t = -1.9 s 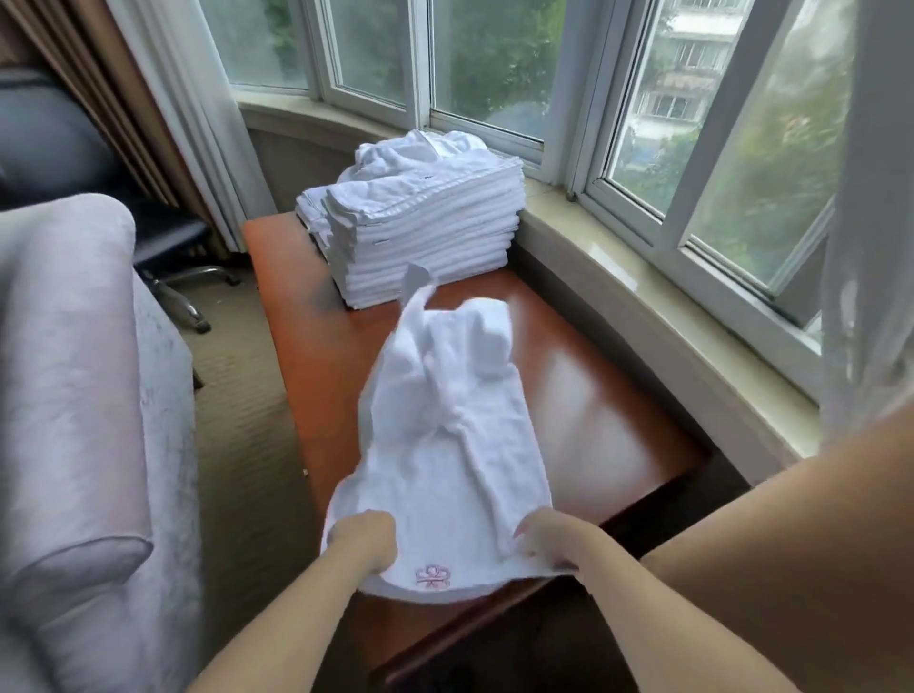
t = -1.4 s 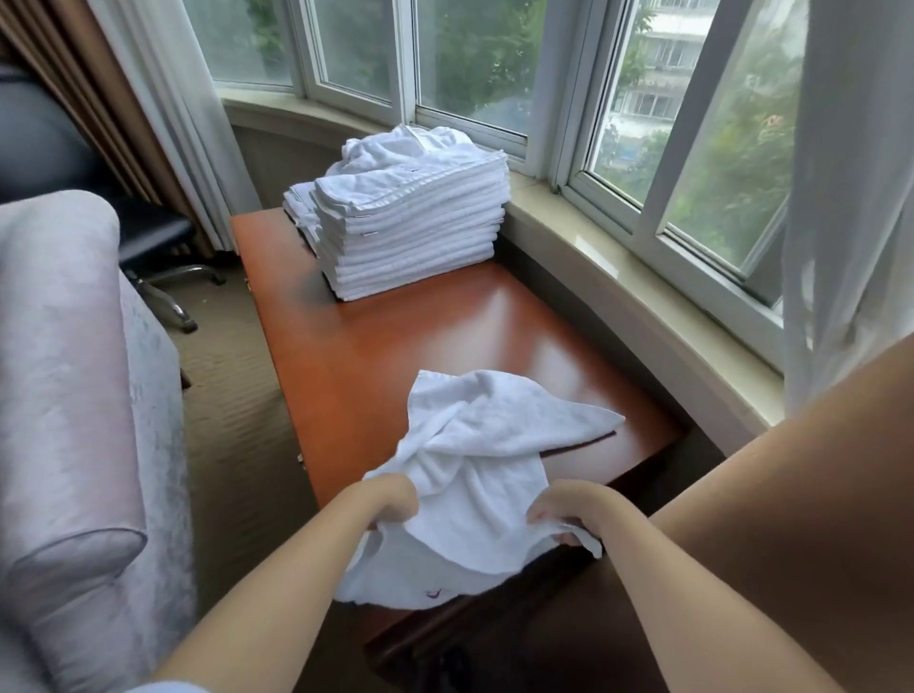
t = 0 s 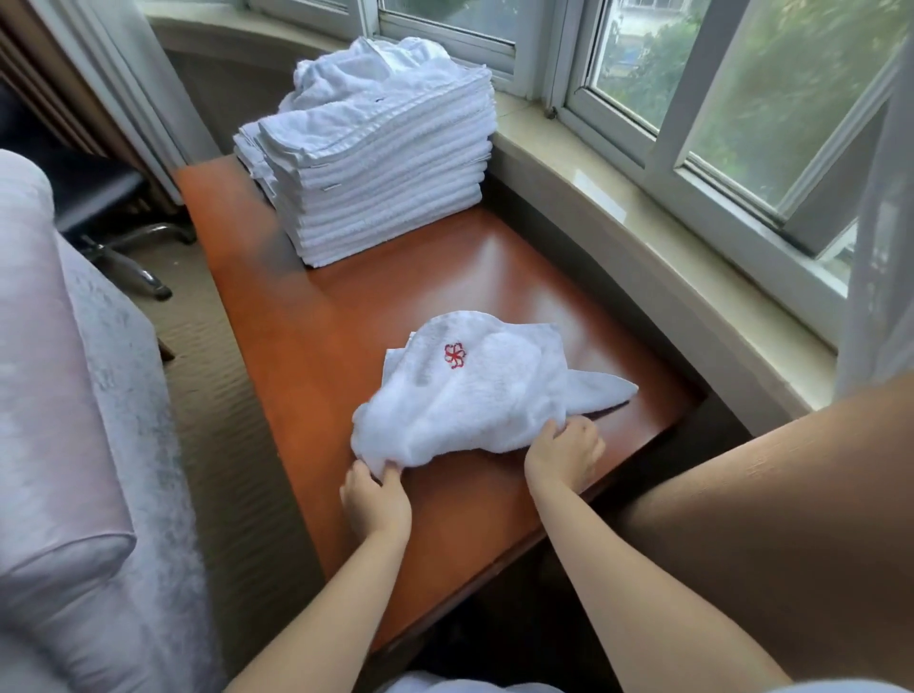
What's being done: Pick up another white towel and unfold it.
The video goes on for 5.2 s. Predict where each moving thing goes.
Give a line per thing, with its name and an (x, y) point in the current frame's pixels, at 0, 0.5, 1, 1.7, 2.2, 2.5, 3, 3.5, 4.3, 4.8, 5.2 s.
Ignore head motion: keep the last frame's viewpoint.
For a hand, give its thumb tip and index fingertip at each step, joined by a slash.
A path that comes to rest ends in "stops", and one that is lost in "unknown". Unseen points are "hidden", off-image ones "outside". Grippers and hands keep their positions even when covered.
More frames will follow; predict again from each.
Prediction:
white towel with red flower emblem: (471, 393) (473, 437) (473, 429) (485, 427) (471, 493) (447, 439) (397, 145) (415, 370) (401, 389) (407, 398) (396, 365)
left hand: (385, 459)/(381, 468) (413, 419)/(369, 461) (413, 373)/(420, 402) (377, 406)/(371, 365) (323, 369)/(300, 367) (347, 286)/(336, 275) (219, 65)/(200, 75) (293, 401)/(285, 393) (317, 362)/(304, 362) (353, 299)/(349, 305) (317, 271)/(316, 273)
right hand: (560, 418)/(559, 423) (568, 443)/(565, 447) (556, 431)/(566, 440) (642, 393)/(633, 426) (627, 427)/(616, 420) (547, 342)/(532, 338) (622, 150)/(614, 140) (522, 457)/(531, 462) (506, 440)/(524, 444) (537, 358)/(552, 366) (550, 302)/(547, 312)

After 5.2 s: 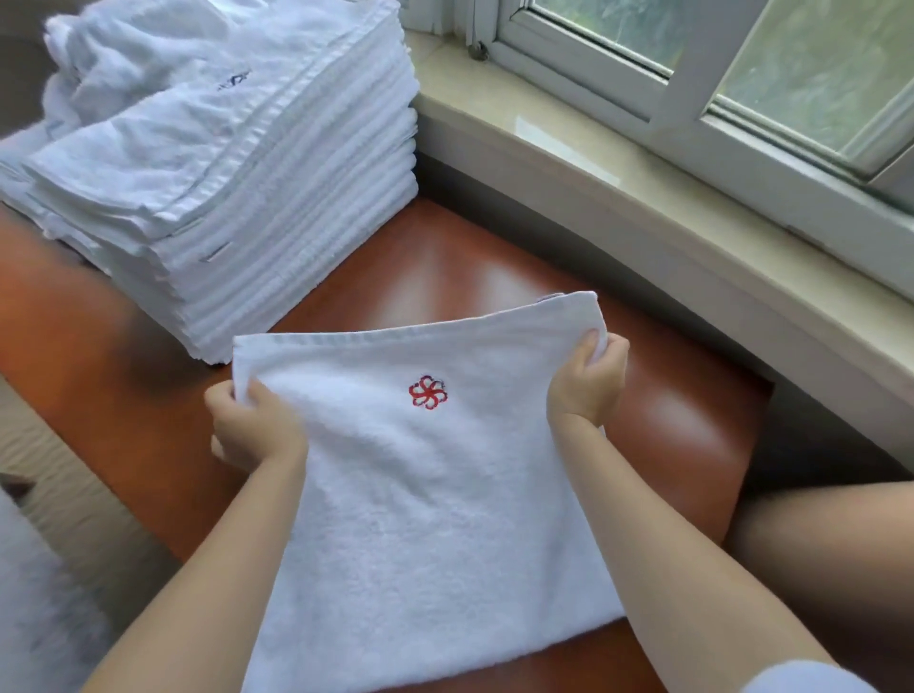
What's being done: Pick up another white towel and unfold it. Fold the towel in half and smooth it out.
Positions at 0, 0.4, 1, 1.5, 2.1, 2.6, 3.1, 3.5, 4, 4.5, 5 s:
white towel with red flower emblem: (428, 493) (431, 503) (427, 485) (431, 320) (466, 435) (490, 281) (468, 510) (470, 502) (470, 430) (473, 434) (472, 446)
left hand: (246, 387)/(243, 387) (280, 373)/(259, 397) (247, 343)/(251, 354) (37, 161)/(92, 168) (187, 312)/(216, 312) outside (229, 534)/(241, 503) (263, 464)/(271, 444) (306, 342)/(301, 337) (324, 394)/(331, 375) (421, 458)/(407, 414)
right hand: (601, 338)/(594, 348) (542, 331)/(540, 353) (555, 302)/(547, 325) (826, 147)/(784, 226) (770, 313)/(737, 320) outside (724, 570)/(688, 530) (682, 508)/(655, 477) (654, 367)/(649, 352) (575, 401)/(588, 382) (512, 444)/(537, 405)

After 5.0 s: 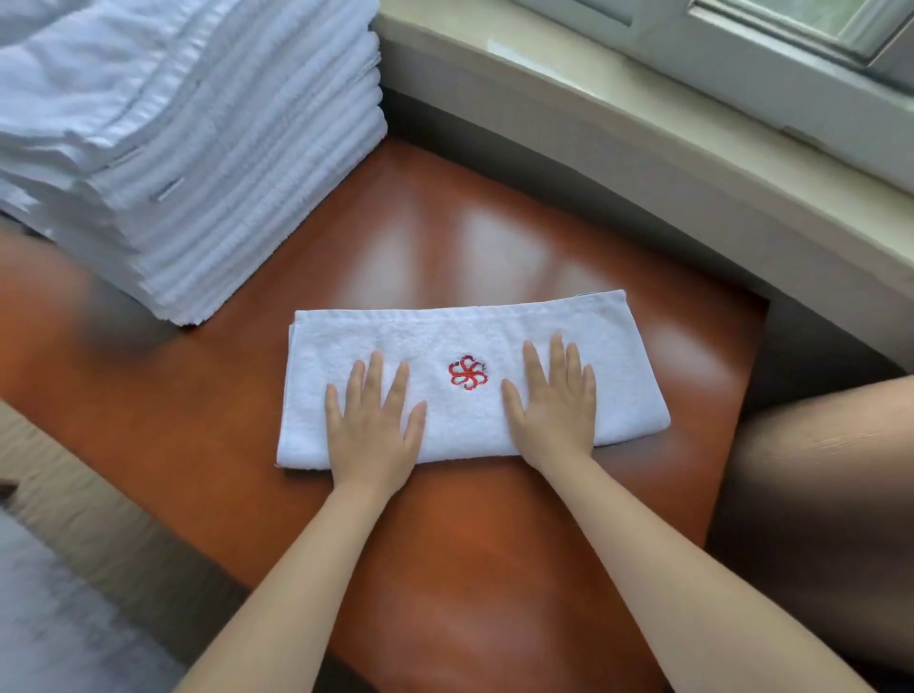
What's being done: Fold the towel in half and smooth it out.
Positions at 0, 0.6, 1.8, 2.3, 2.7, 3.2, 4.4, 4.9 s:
white towel with red flower emblem: (468, 386) (471, 492) (382, 684) hidden hidden hidden outside outside
left hand: (416, 403)/(397, 359) (422, 476)/(403, 421) (296, 564)/(304, 574) outside outside outside outside outside
right hand: (510, 381)/(532, 339) (531, 470)/(555, 419) (482, 540)/(503, 521) (84, 153)/(169, 103) outside outside outside outside

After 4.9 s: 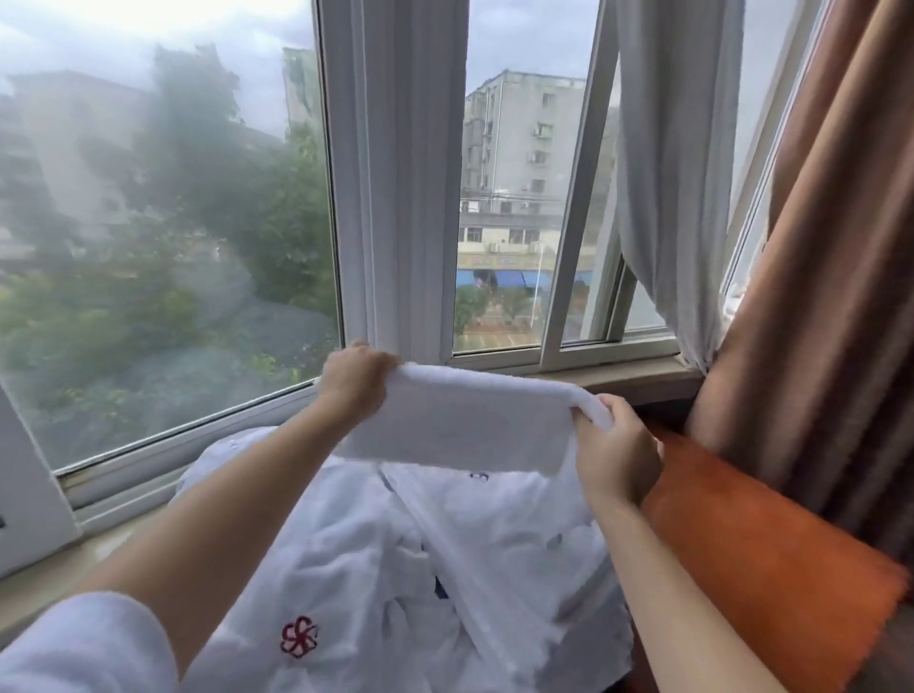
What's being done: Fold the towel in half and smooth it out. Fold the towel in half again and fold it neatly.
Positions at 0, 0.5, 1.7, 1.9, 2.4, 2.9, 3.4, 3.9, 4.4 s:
white towel with red flower emblem: (471, 417) (497, 449) (501, 461) (514, 470) (522, 511) stops
white towel with red flower emblem: (321, 586) (321, 586) (321, 586) (321, 586) (321, 586) (310, 593) (276, 622) (363, 611) (307, 686)
left hand: (370, 374)/(396, 364) (401, 429)/(393, 430) (478, 461)/(476, 441) (487, 472)/(479, 444) (413, 496)/(426, 468) (284, 556)/(268, 554) (262, 519)/(261, 528) outside/(307, 672) (298, 586)/(328, 517)
right hand: (586, 404)/(587, 406) (528, 544)/(507, 507) (512, 501)/(528, 464) (511, 515)/(536, 478) (484, 523)/(493, 483) (387, 582)/(401, 546) (305, 624)/(301, 613) (409, 527)/(425, 500) (335, 610)/(368, 583)

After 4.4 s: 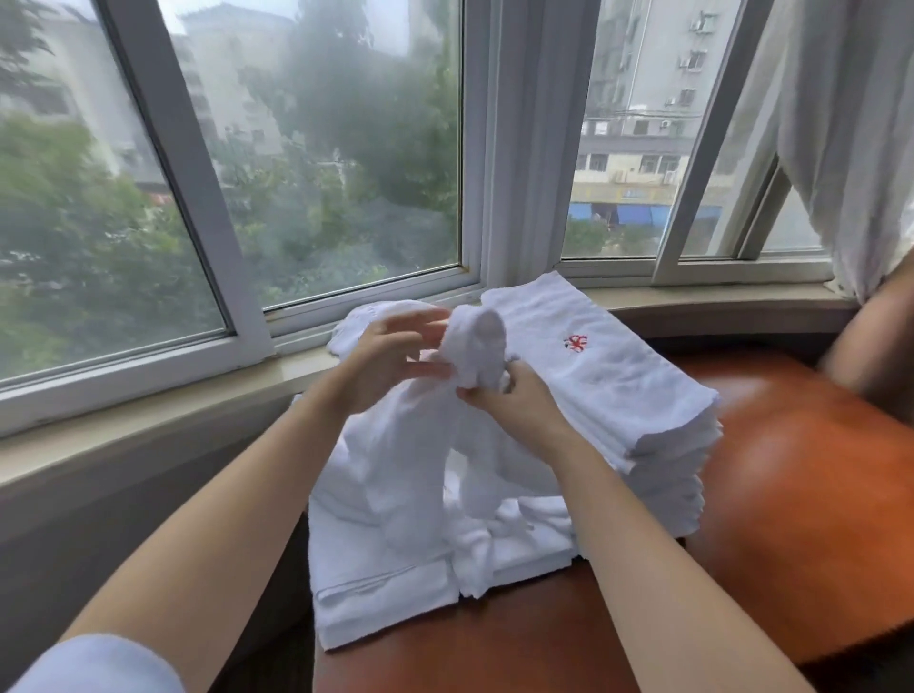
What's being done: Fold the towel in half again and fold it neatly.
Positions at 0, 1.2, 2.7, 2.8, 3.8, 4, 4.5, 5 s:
white towel with red flower emblem: (436, 421) (710, 304) (799, 471) (769, 435) (729, 425) (720, 444) (700, 432) (757, 441)
left hand: (432, 359)/(455, 322) (836, 234)/(840, 230) (855, 414)/(834, 416) (815, 357)/(791, 350) (879, 430)/(905, 445) outside/(900, 477) (842, 472)/(809, 444) outside
right hand: (455, 388)/(479, 377) (884, 250)/(862, 258) outside (913, 362)/(910, 372) (875, 400)/(856, 373) (856, 409)/(816, 381) (849, 410)/(845, 405) outside

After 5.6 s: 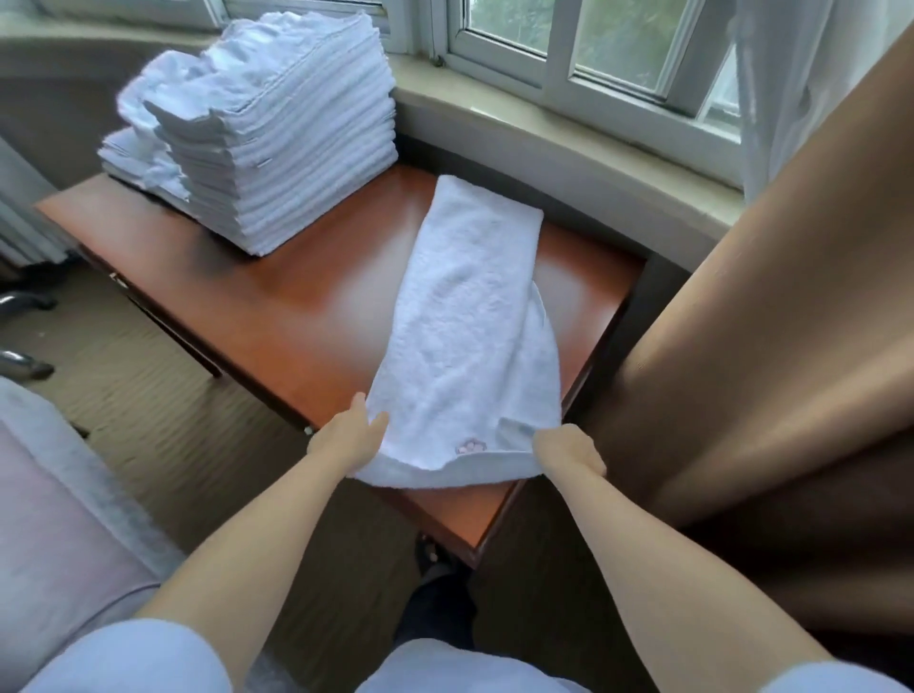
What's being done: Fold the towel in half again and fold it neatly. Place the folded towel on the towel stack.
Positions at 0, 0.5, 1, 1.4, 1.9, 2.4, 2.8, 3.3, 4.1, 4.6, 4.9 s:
white towel with red flower emblem: (464, 343) (460, 363) (466, 322) (465, 305) (453, 273) (448, 293) (445, 294) (450, 279) (448, 301) (451, 336) (450, 347)
left hand: (377, 413)/(369, 409) (393, 319)/(413, 313) (445, 223)/(445, 234) (456, 216)/(453, 221) (382, 181)/(390, 190) (397, 211)/(385, 196) (384, 209)/(381, 219) (385, 168)/(381, 153) (419, 316)/(424, 299) (424, 384)/(417, 358) (410, 447)/(390, 417)
right hand: (552, 437)/(562, 439) (517, 339)/(520, 329) (509, 267)/(491, 252) (502, 230)/(507, 235) (532, 200)/(533, 200) (476, 252)/(503, 238) (449, 253)/(460, 234) (445, 260)/(457, 244) (463, 303)/(487, 277) (511, 384)/(526, 359) (509, 438)/(525, 415)

